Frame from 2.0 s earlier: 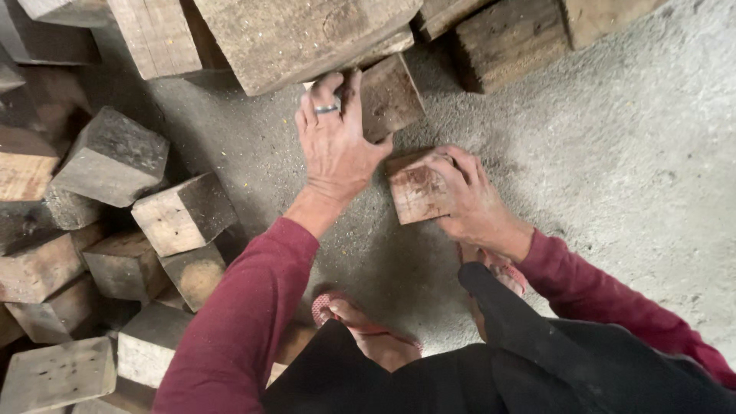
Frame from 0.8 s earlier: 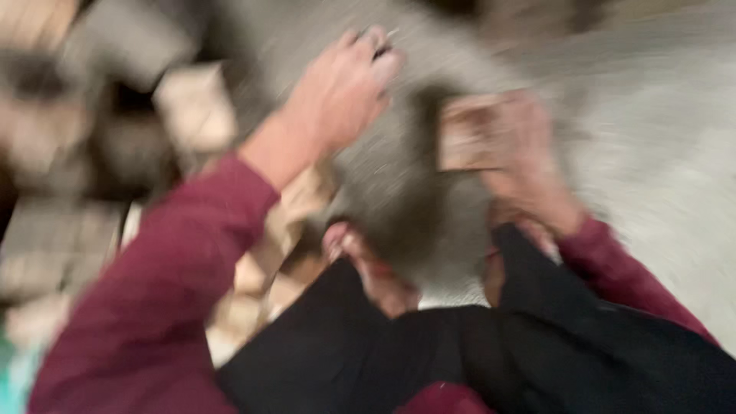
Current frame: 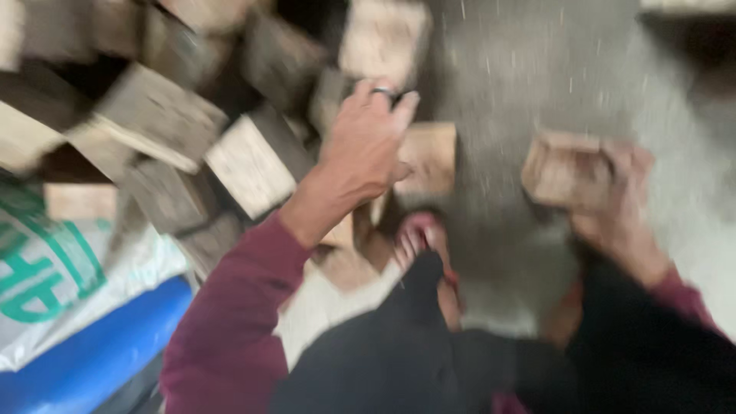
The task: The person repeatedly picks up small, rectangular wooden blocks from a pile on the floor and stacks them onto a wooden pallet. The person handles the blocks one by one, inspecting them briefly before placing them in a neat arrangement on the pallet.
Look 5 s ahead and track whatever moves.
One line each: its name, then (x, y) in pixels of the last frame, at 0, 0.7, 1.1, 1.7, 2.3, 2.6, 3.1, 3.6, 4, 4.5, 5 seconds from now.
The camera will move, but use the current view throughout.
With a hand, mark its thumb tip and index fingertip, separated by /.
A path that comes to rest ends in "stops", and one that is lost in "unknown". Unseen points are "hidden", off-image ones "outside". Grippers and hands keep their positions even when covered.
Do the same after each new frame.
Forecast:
reddish-stained wooden block: (568, 171) (553, 151) (554, 152) (556, 154) (582, 171) (596, 180) (618, 195) (561, 152) (520, 151) stops
pale yellowish wooden block: (425, 159) (494, 149) (483, 145) (494, 147) outside outside outside stops
left hand: (399, 166)/(392, 88) (481, 186)/(498, 117) (487, 180)/(512, 151) (485, 177)/(498, 108) outside outside outside (531, 162)/(554, 130) (364, 3)/outside outside outside
right hand: (560, 199)/(603, 145) (562, 187)/(579, 126) (570, 184)/(585, 120) (555, 184)/(578, 121) (602, 196)/(629, 156) (632, 191)/(658, 150) (609, 197)/(651, 148) (554, 187)/(595, 116) (516, 183)/(545, 113) stops

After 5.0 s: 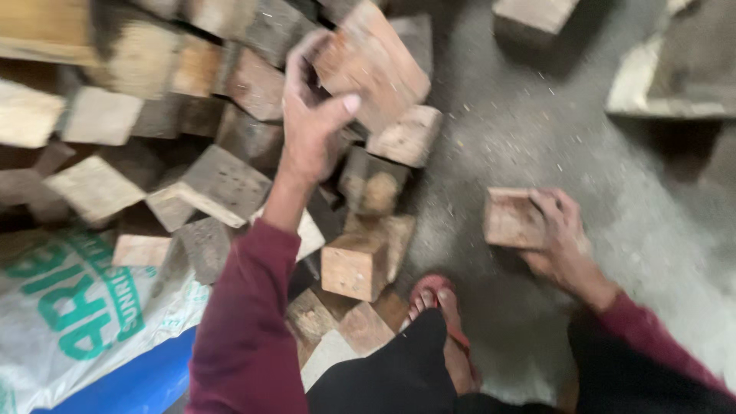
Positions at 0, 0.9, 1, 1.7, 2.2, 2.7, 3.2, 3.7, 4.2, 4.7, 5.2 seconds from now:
reddish-stained wooden block: (516, 219) (570, 220) (570, 215) (568, 216) (566, 214) (575, 235) (585, 256) (567, 239) (549, 220) (468, 213) (439, 211)
orange-tan wooden block: (374, 67) (506, 213) (510, 209) (489, 191) (507, 207) (696, 239) outside outside stops
left hand: (357, 102)/(326, 35) (512, 257)/(493, 193) (502, 252)/(513, 193) (484, 228)/(478, 169) (487, 232)/(504, 182) (653, 268)/outside outside outside (523, 236)/(535, 191) (387, 186)/(361, 149) (309, 67)/(230, 60)
right hand: (516, 248)/(536, 190) (568, 250)/(594, 197) (570, 246)/(597, 194) (566, 248)/(597, 194) (565, 244)/(583, 190) (569, 273)/(606, 221) (576, 270)/(606, 215) (575, 266)/(591, 222) (540, 250)/(575, 193) (474, 249)/(482, 189) (457, 241)/(443, 185)

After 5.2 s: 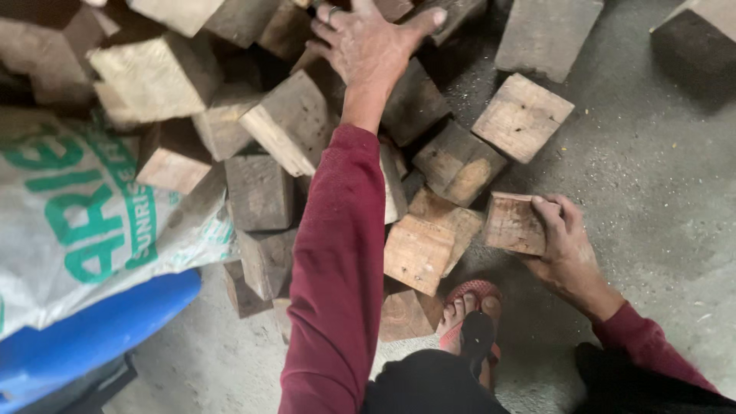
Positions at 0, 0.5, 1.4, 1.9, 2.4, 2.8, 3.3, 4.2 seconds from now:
reddish-stained wooden block: (516, 224) (524, 225) (655, 275) (658, 274) (658, 274) (659, 279) (676, 326) (660, 300)
red-brown and dark grey wooden block: (391, 9) (411, 41) (606, 252) (607, 240) (611, 258) (619, 265) outside outside
left hand: (434, 19)/outside (437, 91)/outside (572, 284)/(631, 221) (582, 275)/(634, 265) (584, 284)/(631, 227) (590, 286)/(639, 228) outside outside
right hand: (522, 260)/(537, 199) (529, 264)/(547, 207) (651, 315)/(695, 262) (649, 305)/(700, 259) (642, 305)/(700, 257) (644, 307)/(702, 261) (645, 326)/(694, 284) (644, 327)/(701, 277)

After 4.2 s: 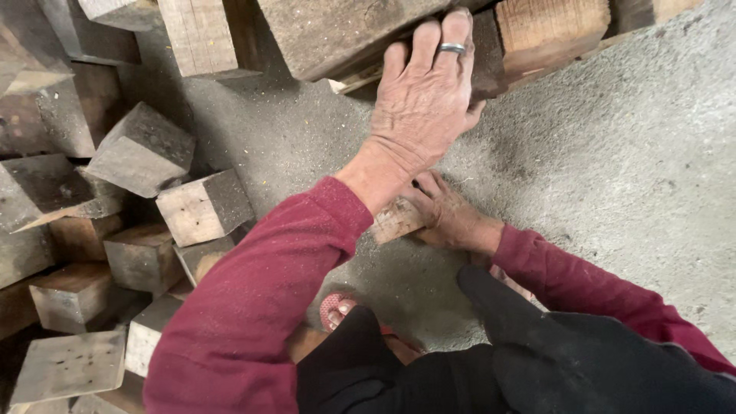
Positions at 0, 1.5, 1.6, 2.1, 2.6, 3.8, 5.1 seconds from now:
reddish-stained wooden block: (397, 219) (296, 235) (298, 236) (374, 207) (372, 207) (375, 217) (371, 213)
weathered grey block with orange patch: hidden (29, 232) (44, 237) (321, 231) (333, 223) (315, 232) (327, 238)
left hand: (476, 104)/(459, 14) (51, 225)/outside (77, 252)/outside (327, 260)/(292, 215) (344, 250)/(313, 207) (347, 257)/(307, 244) (342, 264)/(300, 225)
right hand: (416, 238)/(393, 187) (324, 253)/(283, 213) (324, 252)/(283, 213) (398, 228)/(368, 184) (397, 226)/(366, 185) (396, 235)/(370, 196) (397, 230)/(361, 196)

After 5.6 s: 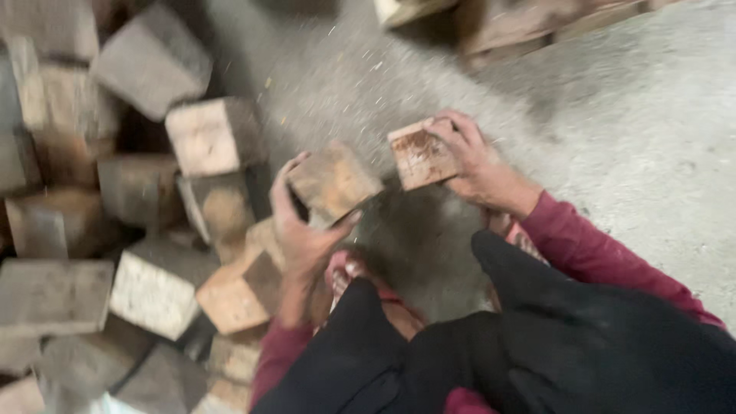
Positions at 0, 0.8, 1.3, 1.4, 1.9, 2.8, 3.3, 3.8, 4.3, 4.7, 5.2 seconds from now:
reddish-stained wooden block: (423, 154) (428, 171) (437, 162) (437, 160) (418, 157) (344, 187) (350, 188) (346, 185) (377, 165) (421, 146) (421, 145)
weathered grey block with orange patch: (335, 183) outside outside outside stops
olive-grey block with orange face: hidden hidden hidden hidden hidden hidden (99, 120) (66, 113) (232, 150) (362, 159) (358, 155)
left hand: (363, 216)/(304, 159) outside outside outside (401, 202)/(379, 146) (150, 235)/(121, 209) (138, 143)/(67, 128) (106, 129)/(5, 123) (251, 189)/(191, 135) (362, 192)/(333, 128) (363, 189)/(326, 141)
right hand: (452, 183)/(427, 130) (437, 186)/(437, 125) (439, 183)/(441, 127) (440, 184)/(440, 126) (436, 181)/(423, 130) (370, 205)/(339, 159) (382, 203)/(345, 161) (380, 201)/(343, 158) (402, 182)/(378, 138) (442, 172)/(427, 118) (440, 171)/(422, 119)

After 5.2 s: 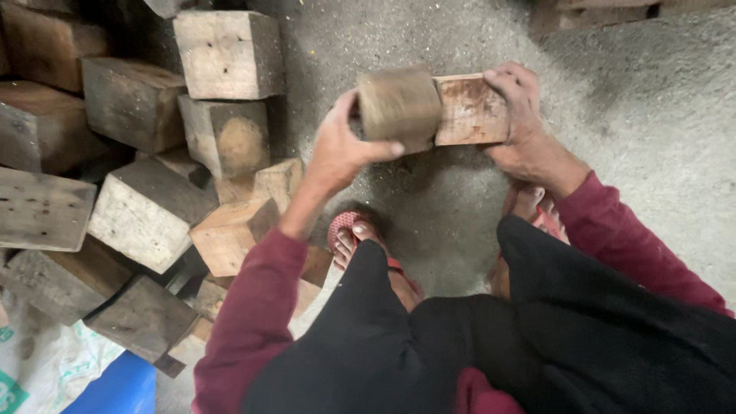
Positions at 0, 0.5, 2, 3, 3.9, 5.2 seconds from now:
reddish-stained wooden block: (471, 110) (462, 116) (484, 146) (473, 148) (371, 141) (394, 121)
olive-grey block with orange face: (399, 109) (387, 103) (502, 84) outside hidden hidden
left hand: (398, 149)/(363, 86) (390, 132)/(356, 40) (497, 161)/outside outside (186, 127)/(128, 92) (99, 81)/(78, 25)
right hand: (482, 143)/(485, 80) (474, 149)/(480, 83) (475, 177)/(481, 101) (473, 173)/(483, 100) (392, 169)/(367, 110) (422, 135)/(392, 84)

